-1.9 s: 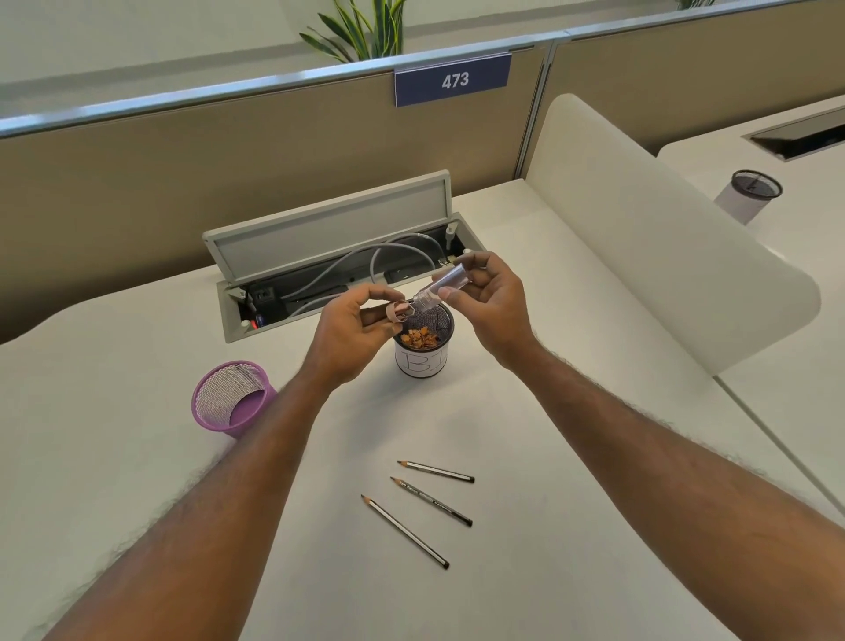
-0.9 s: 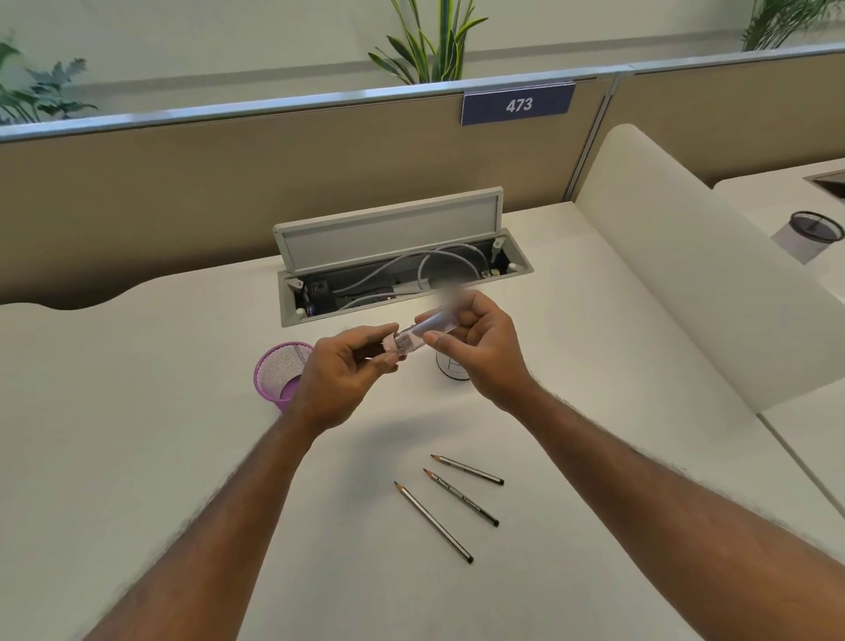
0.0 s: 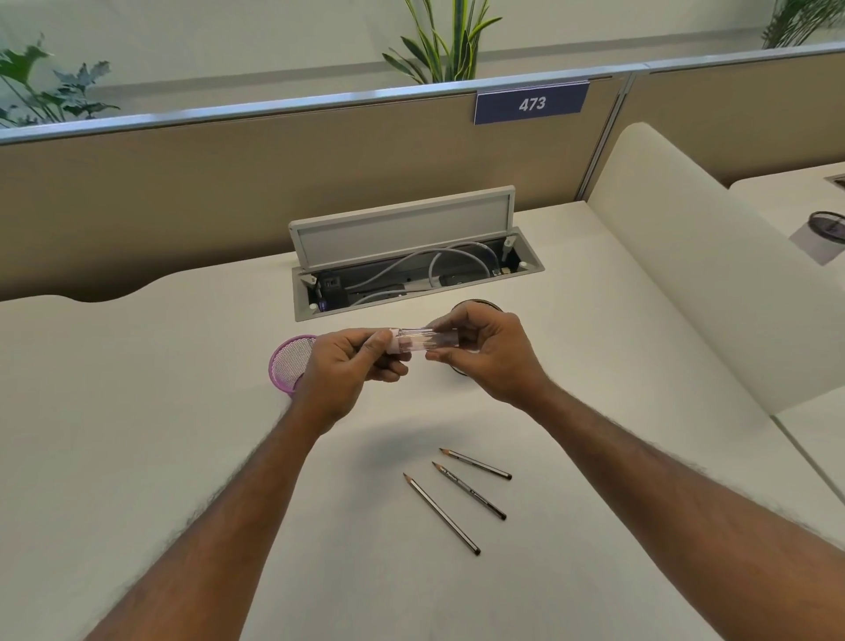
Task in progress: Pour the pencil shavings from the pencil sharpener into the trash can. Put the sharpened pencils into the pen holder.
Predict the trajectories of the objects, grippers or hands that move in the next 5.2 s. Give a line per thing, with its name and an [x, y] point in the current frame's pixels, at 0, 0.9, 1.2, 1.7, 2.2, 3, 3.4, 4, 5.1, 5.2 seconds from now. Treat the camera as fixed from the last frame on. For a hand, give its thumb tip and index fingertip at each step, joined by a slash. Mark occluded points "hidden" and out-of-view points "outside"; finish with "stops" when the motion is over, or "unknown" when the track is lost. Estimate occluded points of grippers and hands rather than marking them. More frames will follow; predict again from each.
clear pink pencil sharpener: [422, 340] [421, 345] [426, 360] [408, 401] stops
medium striped pencil: [469, 490] [469, 490] [469, 490] [469, 490] [469, 490] [469, 490] [469, 490] [469, 490] [447, 479] [450, 489]
left hand: [384, 334]/[402, 333] [386, 328]/[404, 351] [395, 357]/[408, 368] [392, 418]/[392, 388] [392, 402]/[382, 389] [391, 394]/[382, 380] [389, 399]/[378, 385] [390, 403]/[375, 388] [429, 481]/[409, 494] [426, 479]/[420, 502]
right hand: [429, 350]/[431, 326] [430, 356]/[433, 334] [430, 366]/[433, 349] [428, 404]/[427, 387] [425, 396]/[427, 382] [424, 390]/[430, 381] [424, 392]/[430, 382] [425, 396]/[432, 384] [449, 478]/[456, 478] [445, 476]/[450, 481]

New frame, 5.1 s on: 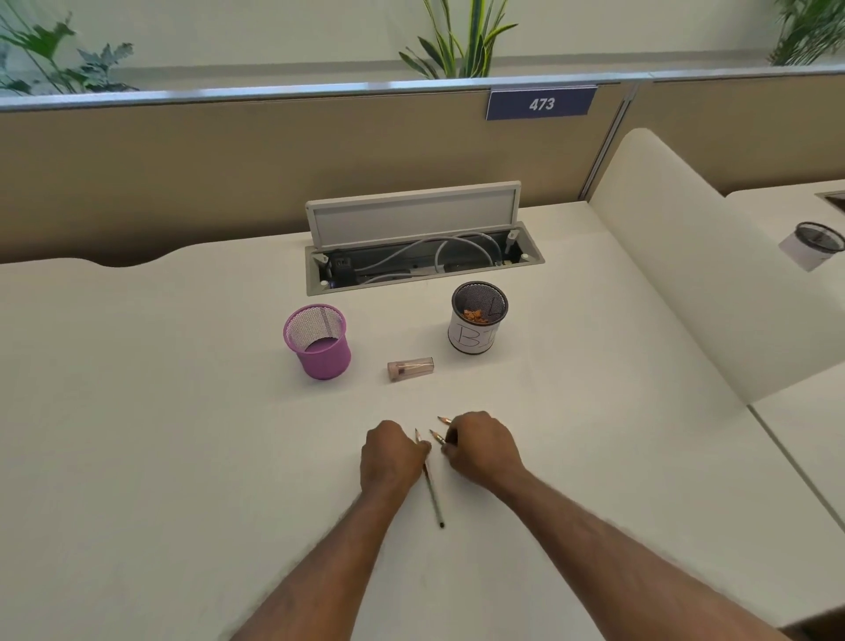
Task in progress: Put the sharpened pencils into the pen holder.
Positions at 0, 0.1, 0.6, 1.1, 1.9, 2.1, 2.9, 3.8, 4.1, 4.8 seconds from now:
long striped pencil: [430, 481] [429, 478] [402, 451] [369, 435] [297, 326] [295, 329] [304, 329] stops
medium striped pencil: [444, 443] [446, 450] [408, 448] [375, 431] [303, 326] [301, 332] [312, 334] stops
short striped pencil: [446, 420] [446, 420] [446, 420] [446, 420] [446, 420] [446, 420] [446, 420] [456, 432] [438, 418] [298, 300]
left hand: [427, 443]/[408, 455] [424, 441]/[417, 461] [390, 423]/[394, 423] [361, 414]/[361, 410] [334, 342]/[298, 319] [326, 344]/[300, 327] [336, 373]/[270, 345] [346, 446]/[318, 423] [338, 427]/[305, 403] [343, 352]/[277, 317]
right hand: [445, 441]/[452, 443] [442, 438]/[446, 444] [401, 437]/[393, 420] [363, 423]/[360, 404] [294, 321]/[294, 309] [295, 327]/[295, 320] [365, 314]/[369, 299] [455, 432]/[459, 429] [438, 414]/[440, 417] [305, 283]/[307, 278]

